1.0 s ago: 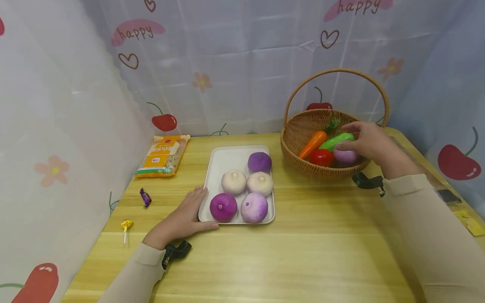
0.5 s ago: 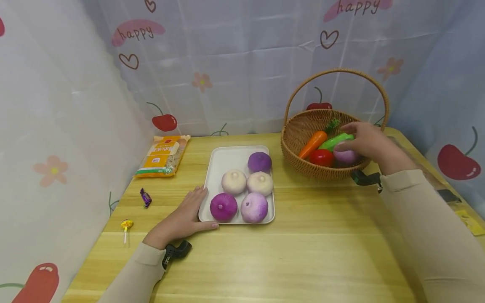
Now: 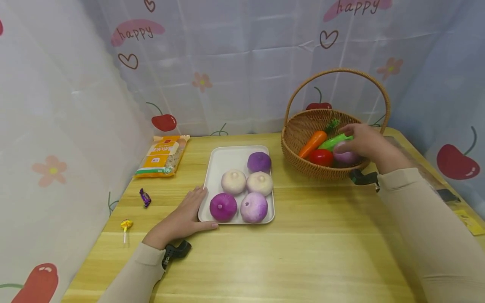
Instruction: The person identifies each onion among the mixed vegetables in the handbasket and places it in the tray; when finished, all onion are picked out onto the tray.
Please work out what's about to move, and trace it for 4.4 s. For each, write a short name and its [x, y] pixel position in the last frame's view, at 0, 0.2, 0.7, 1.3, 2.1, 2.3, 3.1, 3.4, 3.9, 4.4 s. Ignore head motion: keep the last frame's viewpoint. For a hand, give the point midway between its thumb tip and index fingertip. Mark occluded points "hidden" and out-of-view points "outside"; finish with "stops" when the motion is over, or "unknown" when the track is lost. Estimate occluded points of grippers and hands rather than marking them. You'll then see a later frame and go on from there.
light purple onion: [346, 155] [344, 156] [342, 158] [341, 159] [333, 148] [331, 146] [305, 138] [282, 134] [240, 144] [235, 152]
right hand: [339, 141] [340, 145] [339, 151] [336, 154] [332, 138] [329, 137] [302, 129] [280, 126] [237, 137] [233, 146]

